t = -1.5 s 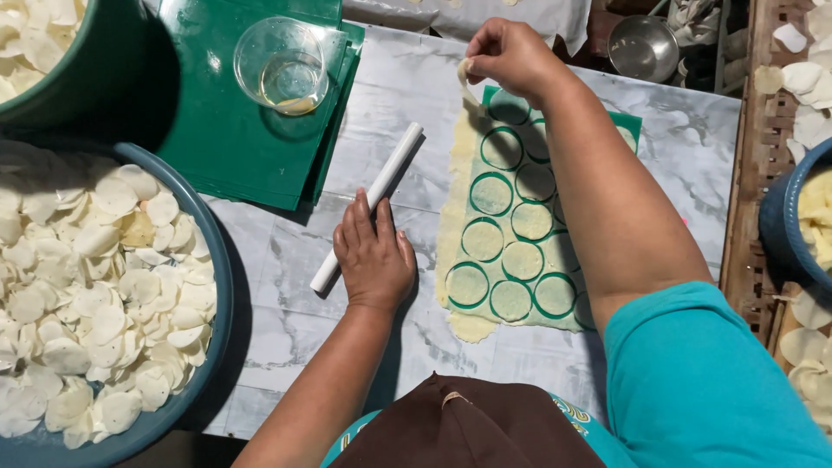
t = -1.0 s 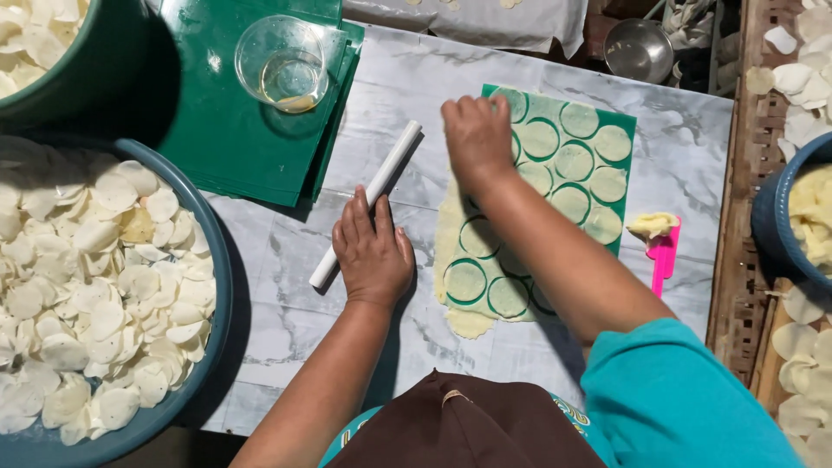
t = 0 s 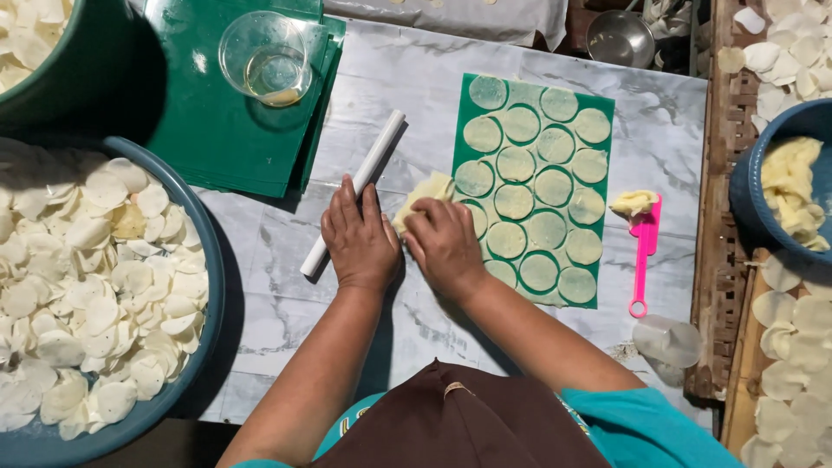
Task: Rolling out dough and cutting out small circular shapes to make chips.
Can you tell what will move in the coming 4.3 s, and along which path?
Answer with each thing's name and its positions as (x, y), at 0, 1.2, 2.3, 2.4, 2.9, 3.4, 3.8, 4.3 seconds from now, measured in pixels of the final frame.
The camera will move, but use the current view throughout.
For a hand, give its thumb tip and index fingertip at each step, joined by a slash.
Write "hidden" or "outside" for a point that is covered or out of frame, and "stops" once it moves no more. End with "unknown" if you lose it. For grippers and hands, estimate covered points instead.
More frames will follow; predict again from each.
wide strip of excess dough: (426, 199) (423, 267) (439, 321) (440, 323) (429, 314) (554, 360) (457, 312) (538, 343)
left hand: (385, 217)/(370, 185) (378, 217)/(365, 189) (369, 217)/(361, 189) stops
right hand: (397, 232)/(408, 222) (411, 232)/(422, 220) (465, 350)/(453, 339) (467, 341)/(458, 325) (427, 324)/(435, 307) (559, 364)/(561, 355) (443, 316)/(473, 303) (549, 353)/(551, 342)

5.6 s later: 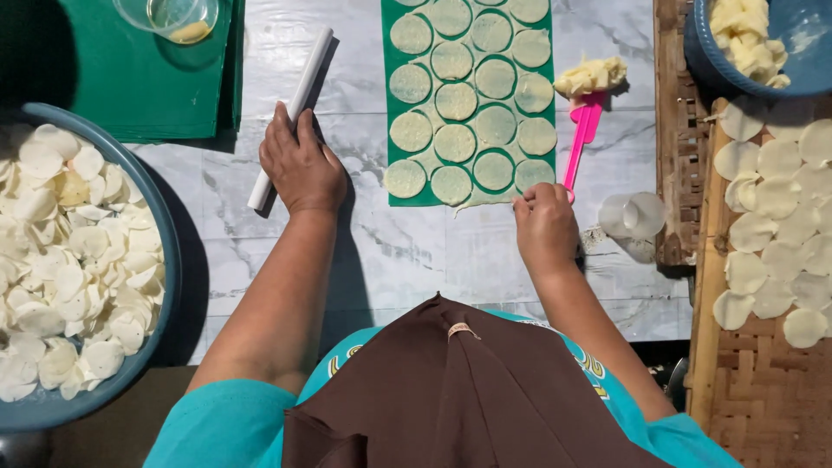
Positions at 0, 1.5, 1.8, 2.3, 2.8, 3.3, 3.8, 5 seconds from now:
pale dough scrap: hidden outside outside outside outside outside outside (584, 73)
left hand: (319, 140)/(309, 111) (335, 141)/(321, 111) (345, 142)/(326, 110) (346, 137)/(325, 107) (343, 135)/(320, 105) (342, 134)/(319, 103) (344, 137)/(320, 107) (342, 139)/(320, 110)
right hand: (516, 207)/(525, 204) (605, 69)/(616, 71) (600, 38)/(616, 26) outside outside outside outside (594, 72)/(592, 69)

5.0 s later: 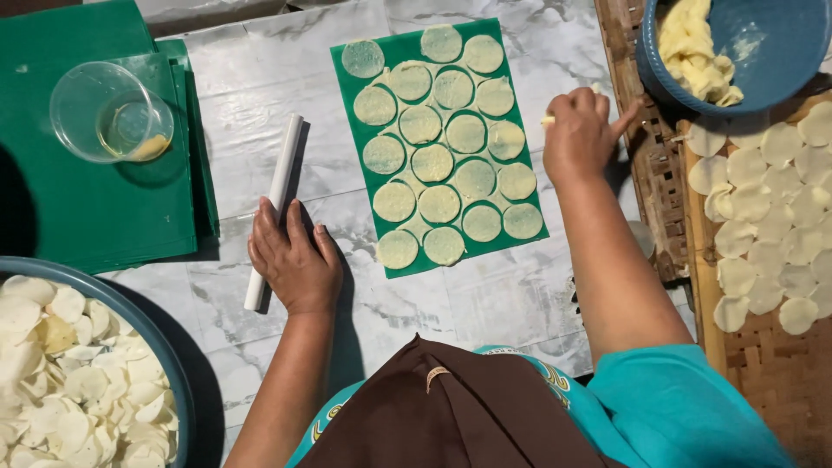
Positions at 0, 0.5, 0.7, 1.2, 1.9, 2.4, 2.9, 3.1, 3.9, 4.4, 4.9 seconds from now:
bunch of thin dough trimmings: hidden hidden hidden (467, 54) (444, 69) (446, 110) (439, 119) (437, 108) (410, 127) (435, 165) (594, 99)
right hand: (556, 117)/(554, 114) (498, 88)/(499, 88) (491, 76)/(494, 83) (477, 58)/(472, 48) (450, 66)/(448, 69) (456, 110)/(458, 111) (443, 116)/(445, 110) (440, 99)/(433, 108) (412, 131)/(413, 124) (443, 170)/(440, 154) (609, 99)/(607, 102)

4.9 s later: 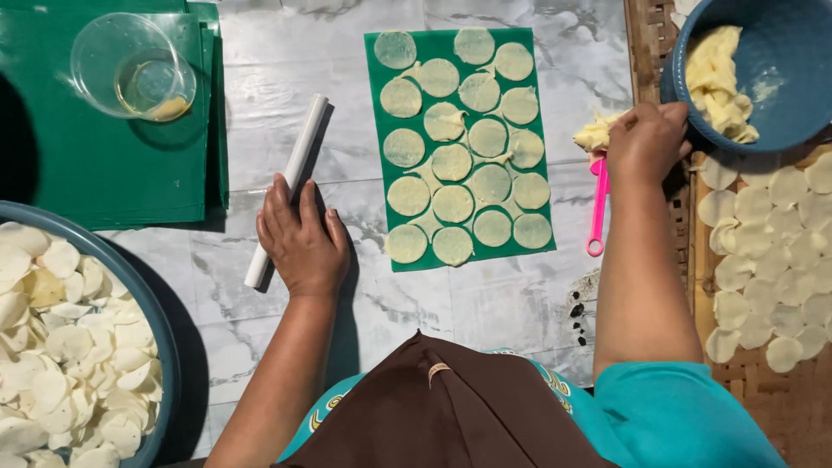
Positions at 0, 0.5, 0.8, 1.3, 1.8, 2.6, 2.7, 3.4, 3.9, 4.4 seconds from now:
bunch of thin dough trimmings: (611, 124) (628, 123) hidden hidden hidden hidden hidden hidden hidden hidden
bunch of thin dough trimmings: hidden hidden (506, 161) (464, 137) (428, 166) (445, 257) (444, 259) (437, 229) (434, 285) (601, 124)
right hand: (626, 125)/(624, 128) (624, 139)/(635, 116) (509, 166)/(513, 155) (468, 140)/(470, 134) (439, 162)/(441, 158) (447, 252)/(447, 248) (448, 255)/(450, 248) (435, 239)/(437, 223) (456, 295)/(446, 278) (620, 123)/(627, 115)

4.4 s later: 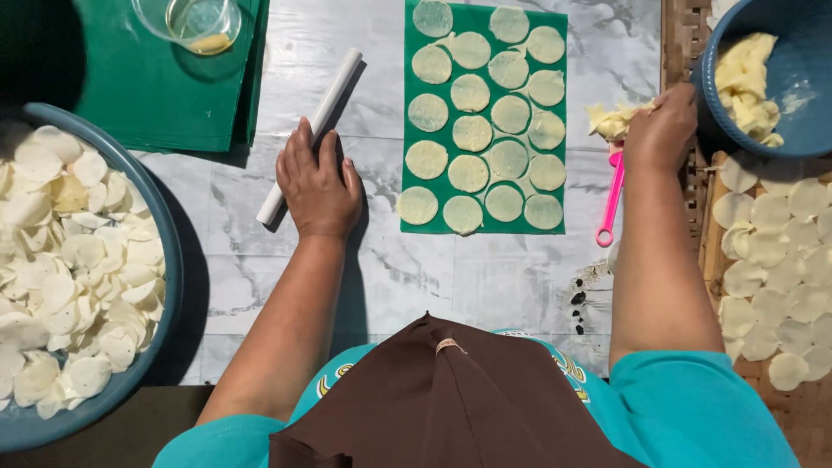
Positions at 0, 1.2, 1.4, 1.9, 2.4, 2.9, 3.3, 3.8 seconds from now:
bunch of thin dough trimmings: hidden hidden (530, 93) (525, 41) (537, 106) (528, 136) (547, 136) (536, 140)
right hand: (651, 115)/(660, 105) (528, 92)/(528, 94) (532, 80)/(532, 79) (541, 43)/(537, 40) (541, 112)/(544, 106) (524, 142)/(529, 136) (561, 125)/(554, 124) (542, 148)/(543, 139)

